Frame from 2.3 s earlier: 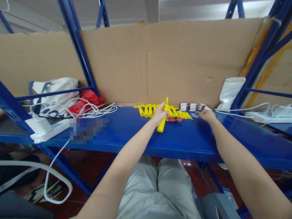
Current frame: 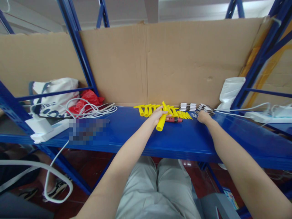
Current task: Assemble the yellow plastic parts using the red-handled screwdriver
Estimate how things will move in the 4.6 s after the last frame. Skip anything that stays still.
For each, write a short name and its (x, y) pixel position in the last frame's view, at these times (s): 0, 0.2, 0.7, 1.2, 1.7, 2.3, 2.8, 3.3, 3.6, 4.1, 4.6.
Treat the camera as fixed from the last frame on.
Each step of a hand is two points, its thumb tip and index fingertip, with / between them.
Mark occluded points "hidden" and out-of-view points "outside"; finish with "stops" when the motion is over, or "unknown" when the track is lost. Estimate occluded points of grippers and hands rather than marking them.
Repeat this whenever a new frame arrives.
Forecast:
red-handled screwdriver: (173, 120) (173, 120) (173, 120) (173, 120) (173, 120) (173, 120) (173, 120) (172, 119) (173, 119) (188, 105) (194, 101)
left hand: (168, 112)/(163, 105) (168, 113)/(164, 105) (175, 118)/(175, 108) (176, 116)/(174, 108) (175, 117)/(174, 108) (175, 117)/(175, 108) (175, 116)/(175, 106) (163, 110)/(162, 104) (163, 110)/(162, 104) (167, 113)/(167, 106) (170, 118)/(173, 112)
right hand: (196, 116)/(193, 113) (191, 112)/(190, 111) (176, 109)/(180, 108) (177, 110)/(175, 110) (177, 109)/(176, 109) (176, 108)/(178, 109) (177, 107)/(179, 106) (175, 123)/(176, 122) (175, 122)/(180, 122) (197, 92)/(198, 97) (210, 91)/(203, 93)

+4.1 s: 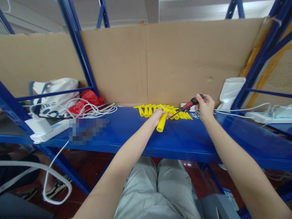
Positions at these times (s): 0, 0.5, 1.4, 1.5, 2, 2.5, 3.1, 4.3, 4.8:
red-handled screwdriver: (188, 105) (194, 101) (192, 102) (192, 102) (186, 98) (185, 101) stops
left hand: (167, 113)/(167, 106) (170, 119)/(173, 112) (170, 118)/(171, 112) (169, 118)/(170, 111) (165, 112)/(163, 104) (163, 112)/(160, 104) stops
right hand: (197, 93)/(198, 97) (210, 91)/(203, 93) (204, 93)/(204, 94) (204, 92)/(205, 92) (203, 90)/(199, 93) (198, 91)/(199, 97) (198, 92)/(198, 97) stops

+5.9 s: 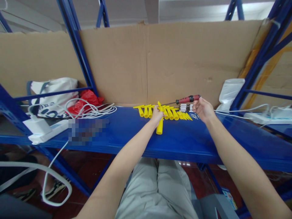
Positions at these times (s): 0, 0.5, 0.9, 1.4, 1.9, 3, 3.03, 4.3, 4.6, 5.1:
red-handled screwdriver: (184, 100) (184, 102) (184, 100) (184, 102) (186, 103) (173, 117) (173, 118) (174, 121) stops
left hand: (163, 113)/(160, 105) (164, 114)/(161, 105) (163, 115)/(161, 104) (163, 114)/(161, 104) (164, 115)/(162, 105) (163, 115)/(163, 107) (163, 115)/(163, 107) (164, 115)/(164, 111) (163, 112)/(166, 111) (166, 111)/(167, 112)
right hand: (197, 93)/(197, 100) (200, 92)/(197, 99) (197, 94)/(199, 100) (198, 93)/(199, 101) (199, 93)/(198, 101) (181, 112)/(182, 116) (180, 112)/(182, 117) (184, 116)/(185, 121) (182, 114)/(183, 119) (183, 116)/(185, 119)

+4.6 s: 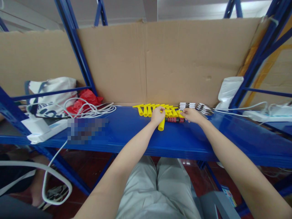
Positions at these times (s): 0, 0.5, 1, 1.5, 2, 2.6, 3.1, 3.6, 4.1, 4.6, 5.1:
black and white card sleeve: hidden hidden hidden (205, 110) (203, 108) (191, 95) (168, 113) (166, 110) (164, 109) (173, 97) (171, 100)
left hand: (163, 111)/(165, 110) (165, 110)/(167, 111) (166, 111)/(168, 112) (168, 111)/(169, 113) (167, 111)/(169, 113) (162, 108)/(161, 103) (161, 110)/(163, 110) (158, 108)/(159, 107) (156, 106)/(156, 105) (160, 112)/(160, 111) (165, 116)/(163, 114)
right hand: (181, 113)/(183, 117) (182, 115)/(184, 117) (211, 107)/(213, 106) (206, 110)/(209, 107) (202, 111)/(206, 106) (201, 97)/(204, 90) (176, 112)/(174, 106) (171, 110)/(172, 104) (169, 111)/(171, 109) (178, 101)/(181, 104) (177, 103)/(179, 105)

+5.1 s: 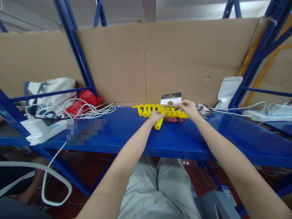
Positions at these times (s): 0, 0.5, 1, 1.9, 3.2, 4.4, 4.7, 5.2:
yellow plastic scraper: (160, 121) (148, 110) (158, 111) (176, 119) (181, 117) (275, 133) (272, 130) (274, 132)
black and white card sleeve: (171, 100) (171, 102) (164, 107) (167, 103) (172, 99) (235, 118) stops
left hand: (165, 116)/(163, 114) (145, 104)/(146, 106) (157, 101)/(158, 103) (162, 103)/(162, 105) (158, 104)/(155, 101) (166, 112)/(167, 106) (166, 112)/(168, 108) (166, 113)/(168, 109)
right hand: (176, 103)/(179, 105) (177, 104)/(180, 105) (172, 108)/(174, 110) (174, 104)/(176, 106) (175, 111)/(170, 106) (240, 122)/(236, 120) (241, 122)/(234, 120) unknown

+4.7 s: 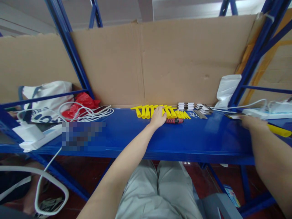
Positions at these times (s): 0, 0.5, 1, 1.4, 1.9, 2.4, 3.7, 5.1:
yellow plastic scraper: (274, 129) (277, 131) (280, 132) (282, 134) (268, 129) stops
yellow plastic scraper: hidden hidden hidden hidden hidden hidden (163, 108) (181, 102)

